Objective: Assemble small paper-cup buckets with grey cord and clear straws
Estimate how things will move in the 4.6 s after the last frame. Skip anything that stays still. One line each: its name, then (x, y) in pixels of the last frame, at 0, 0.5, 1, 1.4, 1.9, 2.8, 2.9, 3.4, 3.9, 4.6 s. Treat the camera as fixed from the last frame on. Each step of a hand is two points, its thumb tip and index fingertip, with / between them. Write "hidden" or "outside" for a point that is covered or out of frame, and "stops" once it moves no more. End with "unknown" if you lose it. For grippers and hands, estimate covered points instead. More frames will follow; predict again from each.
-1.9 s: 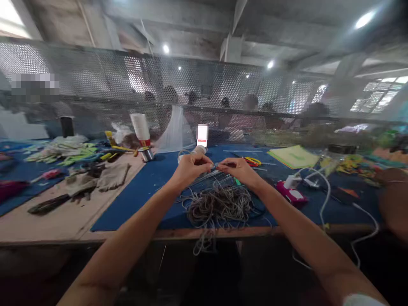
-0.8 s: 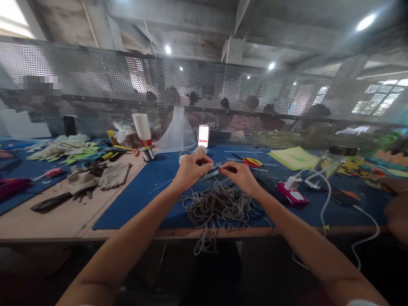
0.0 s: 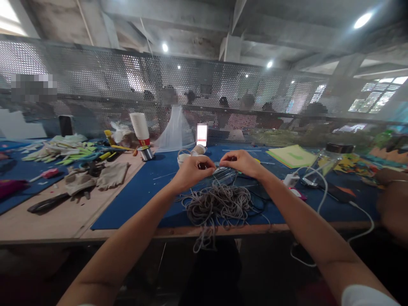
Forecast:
thin straw wrapped with grey cord: (217, 165) (214, 169) (217, 165) (214, 164) (213, 157) (220, 163) (220, 163) (218, 160) (219, 161) (221, 154)
left hand: (213, 169)/(215, 171) (210, 166)/(211, 168) (213, 170)/(216, 172) (211, 163)/(211, 163) (211, 158)/(209, 162) (219, 166)/(218, 168) (219, 166)/(218, 168) (217, 163)/(217, 165) (220, 163)/(220, 168) (220, 156)/(222, 162)
right hand: (221, 164)/(221, 165) (217, 175)/(215, 175) (219, 164)/(220, 166) (217, 166)/(217, 169) (219, 165)/(215, 161) (226, 158)/(225, 160) (226, 157)/(225, 161) (223, 161)/(219, 161) (226, 158)/(221, 161) (228, 159)/(224, 162)

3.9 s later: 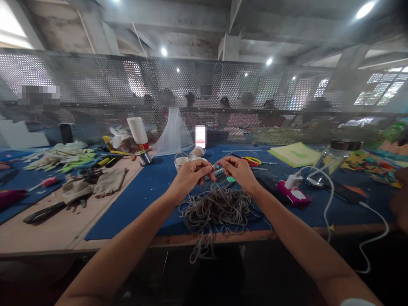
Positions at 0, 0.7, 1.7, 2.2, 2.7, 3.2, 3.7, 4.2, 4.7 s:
thin straw wrapped with grey cord: (215, 165) (216, 157) (215, 152) (220, 153) (228, 161) (224, 161) stops
left hand: (215, 167)/(216, 172) (215, 159)/(217, 165) (215, 157)/(213, 161) (219, 160)/(216, 162) (227, 165)/(223, 166) (219, 168)/(216, 169) (218, 171)/(215, 172) stops
right hand: (221, 161)/(218, 164) (224, 161)/(221, 164) (223, 163)/(219, 167) (230, 159)/(224, 152) (240, 148)/(236, 151) (242, 147)/(232, 147) (223, 162)/(220, 164) (221, 164)/(218, 165) (220, 166)/(217, 167)

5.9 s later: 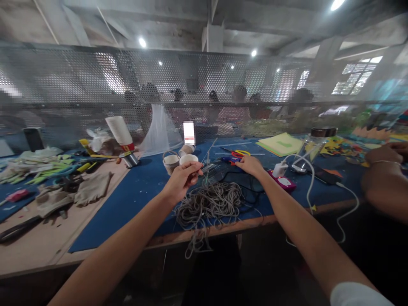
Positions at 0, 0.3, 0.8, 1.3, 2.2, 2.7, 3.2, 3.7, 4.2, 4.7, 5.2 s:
thin straw wrapped with grey cord: (208, 154) (204, 150) (201, 148) stops
blue hot glue gun: (235, 160) (232, 143) (232, 140) (230, 148) (227, 154) stops
left hand: (203, 165)/(201, 168) (199, 164)/(199, 166) (198, 162)/(198, 162) stops
right hand: (236, 162)/(241, 168) (238, 146)/(237, 148) (232, 147)/(229, 150) (224, 154)/(223, 158) (220, 159)/(223, 157) stops

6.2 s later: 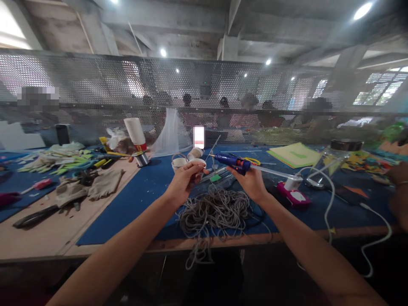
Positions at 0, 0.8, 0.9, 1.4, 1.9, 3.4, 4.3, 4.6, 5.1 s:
thin straw wrapped with grey cord: (211, 152) (210, 153) (209, 153) (209, 152) (211, 153) (216, 152) (212, 157) (211, 164) (213, 170)
blue hot glue gun: (235, 163) (231, 168) (231, 168) (229, 169) (239, 157) (243, 169) hidden hidden (243, 172)
left hand: (205, 165)/(205, 166) (203, 165)/(202, 166) (203, 165)/(202, 167) (203, 165)/(200, 166) (206, 165)/(204, 167) (207, 167)/(205, 169) (204, 167)/(203, 169) (204, 169)/(204, 169) (206, 172)/(207, 174)
right hand: (228, 169)/(232, 165) (226, 172)/(230, 170) (225, 173)/(230, 170) (224, 174)/(229, 172) (231, 165)/(234, 171) (243, 167)/(247, 168) (221, 167)/(217, 164) (225, 161)/(220, 159) (226, 158)/(226, 159)

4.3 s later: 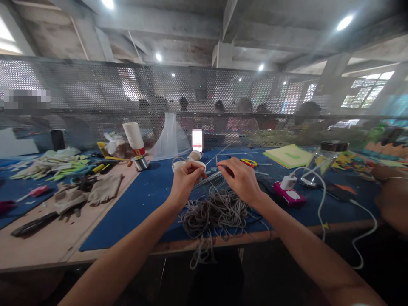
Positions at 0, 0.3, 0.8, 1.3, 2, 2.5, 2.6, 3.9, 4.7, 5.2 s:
thin straw wrapped with grey cord: (213, 160) (212, 166) (214, 172) (211, 158) (212, 169) stops
right hand: (221, 168)/(217, 166) (225, 163)/(220, 162) (226, 160)/(226, 161) (218, 164)/(217, 165) (224, 158)/(223, 158) (215, 169)/(215, 170) (214, 170)/(213, 171) (217, 173)/(215, 174) (211, 171)/(213, 173) (218, 164)/(219, 165)

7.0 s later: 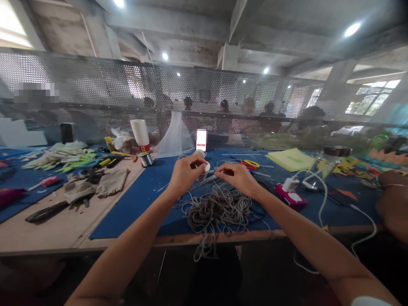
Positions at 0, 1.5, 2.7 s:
left hand: (205, 166)/(207, 166) (207, 172)/(212, 172) (209, 172)/(213, 172)
right hand: (216, 175)/(216, 176) (222, 164)/(221, 165) (220, 165)/(219, 166)

